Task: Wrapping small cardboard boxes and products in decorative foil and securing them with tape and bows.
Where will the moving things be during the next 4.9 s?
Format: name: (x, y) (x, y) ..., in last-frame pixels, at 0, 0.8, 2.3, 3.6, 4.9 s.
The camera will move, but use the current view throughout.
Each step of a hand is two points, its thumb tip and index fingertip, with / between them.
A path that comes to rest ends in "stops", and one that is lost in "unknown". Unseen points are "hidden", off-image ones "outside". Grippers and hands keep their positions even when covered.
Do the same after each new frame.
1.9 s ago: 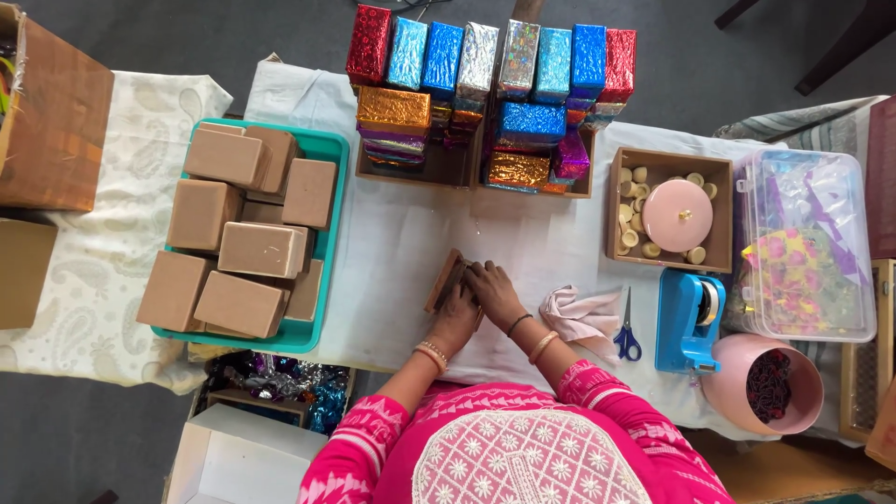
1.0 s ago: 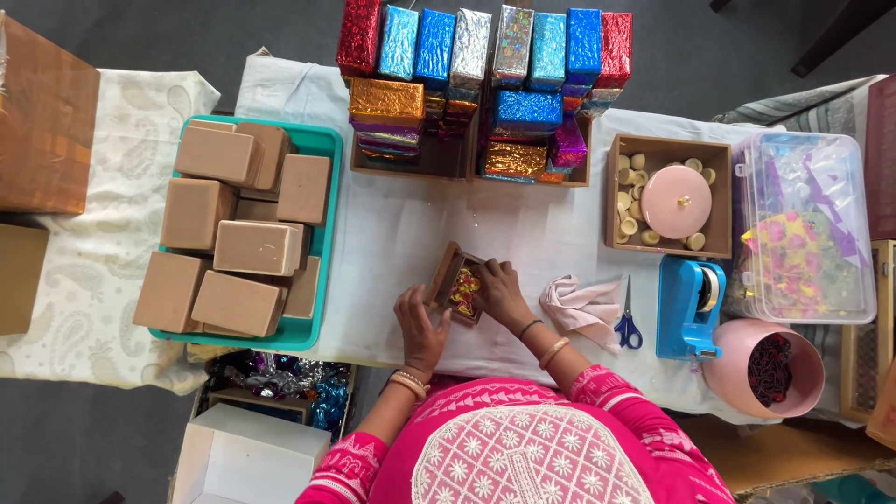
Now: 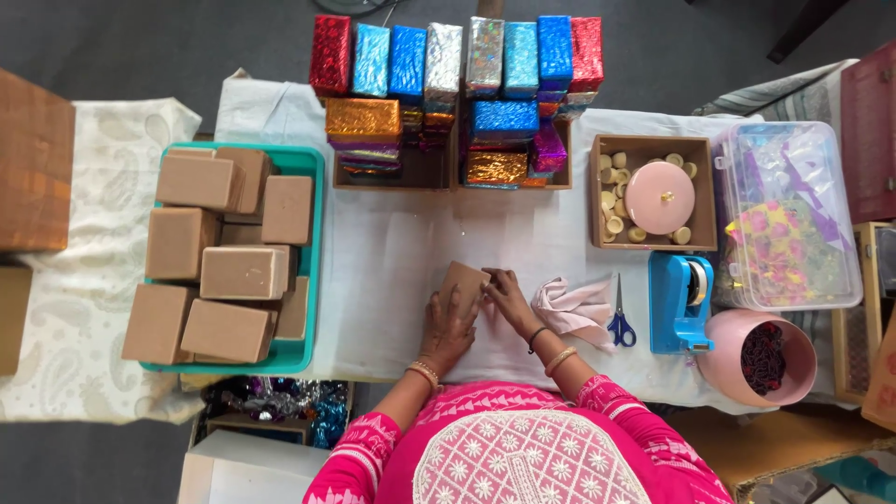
small brown cardboard box: (463, 288) (500, 250) (482, 254) stops
round pink lid with gold knob: (659, 197) (659, 197) (659, 197) (659, 197) (806, 202)
clear plastic container's hinged lid: (791, 214) (791, 214) (798, 218) outside outside
left hand: (470, 326)/(479, 295) (492, 287)/(509, 263) (678, 234)/(681, 227) (731, 265)/(721, 246) (755, 215)/(776, 205)
right hand: (485, 281)/(483, 270) (550, 283)/(553, 271) (742, 288)/(760, 274) outside outside

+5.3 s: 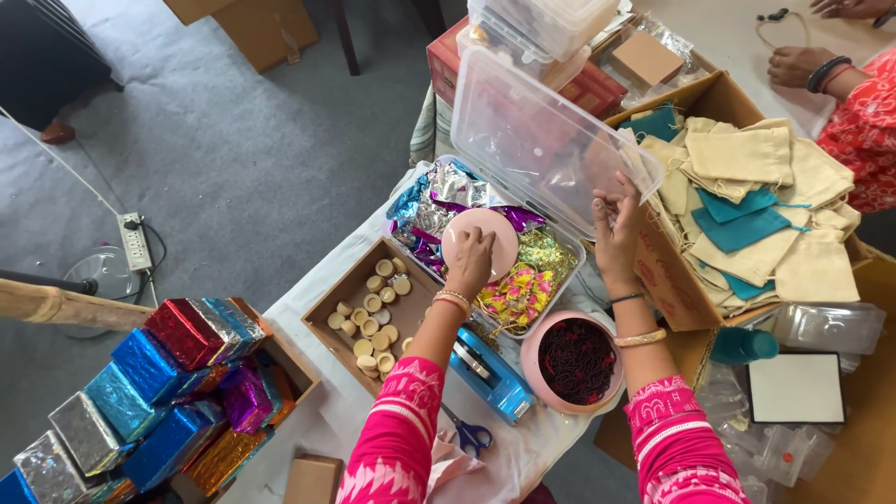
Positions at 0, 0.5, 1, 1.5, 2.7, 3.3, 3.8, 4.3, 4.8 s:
purple and silver foil sheet: (459, 193) (459, 193) (472, 186) (470, 183) (469, 186) (484, 181) (499, 170) (484, 140) (439, 138)
left hand: (484, 253)/(493, 235) (435, 210)/(444, 192) (448, 177)/(448, 173) (451, 166)/(454, 164) (455, 162)/(460, 149) (461, 161)/(473, 147) (458, 145)/(467, 134) (461, 105)/(469, 86) (374, 168)/(375, 139)
right hand: (593, 201)/(615, 172) (530, 214)/(532, 197) (481, 244)/(491, 217) (462, 232)/(479, 181) (457, 227)/(469, 177) (460, 234)/(477, 191) (465, 240)/(476, 198) (465, 238)/(476, 199) (459, 232)/(472, 185)

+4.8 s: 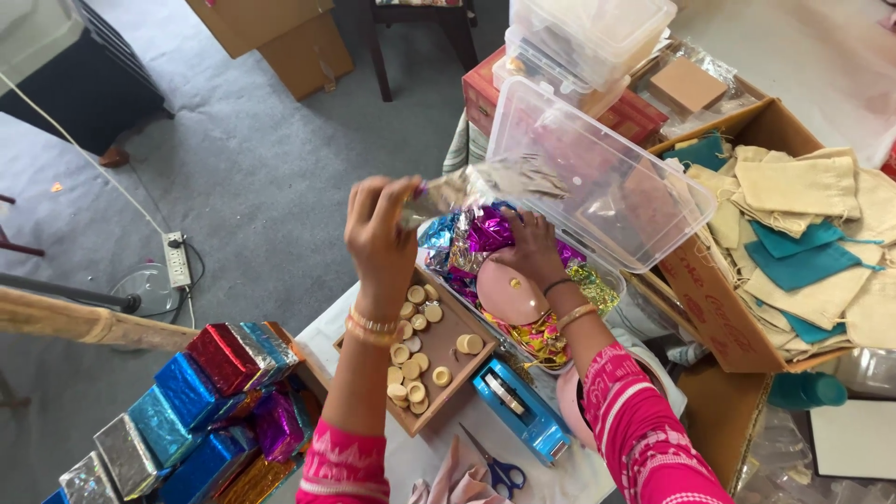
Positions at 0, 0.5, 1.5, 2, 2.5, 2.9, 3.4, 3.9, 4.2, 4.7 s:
round pink lid with gold knob: (511, 288) (511, 288) (508, 270) (508, 268) (521, 271) stops
purple and silver foil sheet: (483, 186) (404, 318) (432, 452) (426, 481) outside outside outside outside outside outside
left hand: (411, 208)/(415, 182) (360, 400)/(362, 377) outside/(362, 494) outside outside outside outside outside outside outside
right hand: (488, 261)/(502, 214) (452, 271)/(450, 242) (508, 267)/(515, 254) (510, 264)/(513, 244) (483, 414)/(467, 380) (453, 487)/(441, 462) outside/(375, 497) (361, 490)/(355, 478) outside outside

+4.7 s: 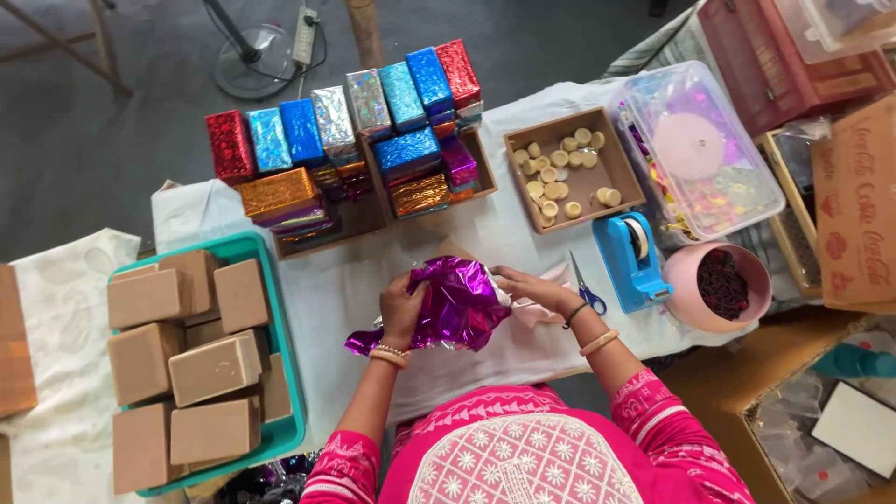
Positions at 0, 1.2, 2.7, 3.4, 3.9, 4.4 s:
purple and silver foil sheet: (448, 304) (427, 309) (413, 311) (436, 341) (434, 316) (427, 311)
left hand: (429, 283)/(425, 274) (344, 287)/(334, 287) (421, 368)/(425, 340) (389, 322)/(386, 319) (446, 330)/(428, 292) (445, 331)/(429, 289)
right hand: (496, 287)/(487, 277) (487, 259)/(485, 254) (485, 342)/(467, 318) (482, 289)/(481, 283) (475, 262)/(478, 263) (438, 260)/(432, 249)

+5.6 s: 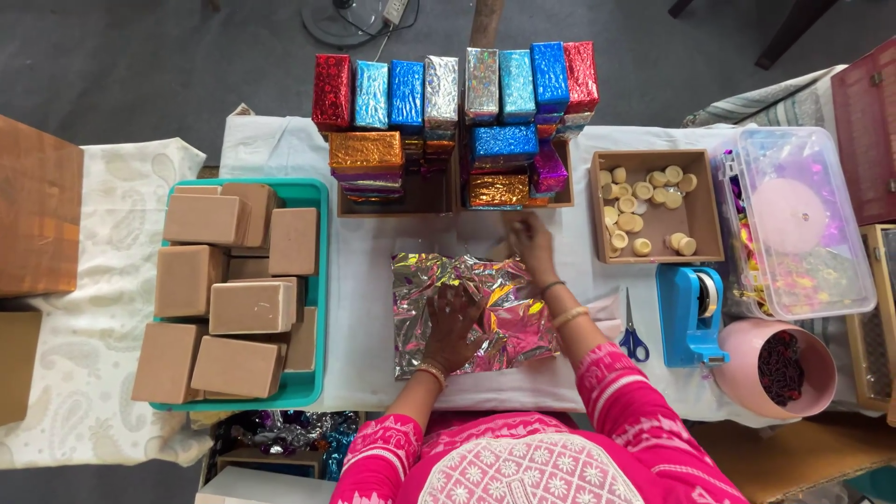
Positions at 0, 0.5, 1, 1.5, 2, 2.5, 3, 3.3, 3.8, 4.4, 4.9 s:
small brown cardboard box: (507, 246) (504, 260) (556, 261) (529, 278) (492, 287) (490, 294) (496, 294) (489, 296) (498, 295) (509, 294) (517, 294)
purple and silver foil sheet: (472, 312) (477, 313) (474, 311) (475, 299) (483, 297) (483, 297) (475, 294) (463, 294) (461, 292) (510, 303) (507, 303)
left hand: (488, 336)/(485, 296) (486, 335)/(485, 299) (489, 333)/(490, 291) (501, 316)/(481, 266) (474, 308)/(461, 266) (466, 301)/(460, 268) (493, 333)/(496, 271) (495, 326)/(490, 268) (493, 263)/(479, 244) (466, 274)/(462, 263) (472, 249)/(476, 238)
right hand: (514, 226)/(518, 222) (507, 267)/(517, 252) (556, 269)/(563, 256) (529, 296)/(546, 267) (494, 323)/(488, 306) (512, 325)/(514, 306) (548, 296)/(554, 298) (507, 305)/(512, 302) (467, 331)/(464, 307) (532, 314)/(533, 290) (540, 309)/(530, 287)

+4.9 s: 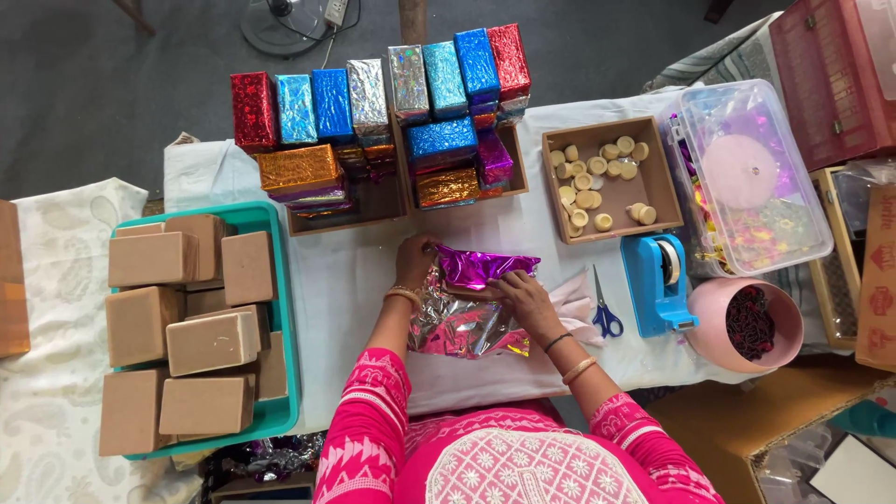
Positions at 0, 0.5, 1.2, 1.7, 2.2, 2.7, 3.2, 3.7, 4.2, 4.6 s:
small brown cardboard box: (473, 291) (468, 286) (471, 290) (472, 292) (470, 283) hidden hidden hidden hidden (496, 281)
left hand: (434, 250)/(437, 239) (431, 248)/(433, 242) (412, 249)/(416, 241) (426, 251)/(427, 244) (427, 256)/(426, 250) (458, 289)/(470, 259) (462, 286)/(476, 272) (469, 288)/(476, 273) (467, 285)/(469, 280) (479, 289)/(481, 271)
right hand: (503, 302)/(491, 281) (502, 301)/(493, 285) (498, 297)/(493, 284) (501, 298)/(492, 282) (499, 297)/(493, 285) (500, 298)/(492, 286) (504, 324)/(512, 319) (526, 305)/(535, 295) (529, 304)/(534, 301) (508, 300)/(525, 262)

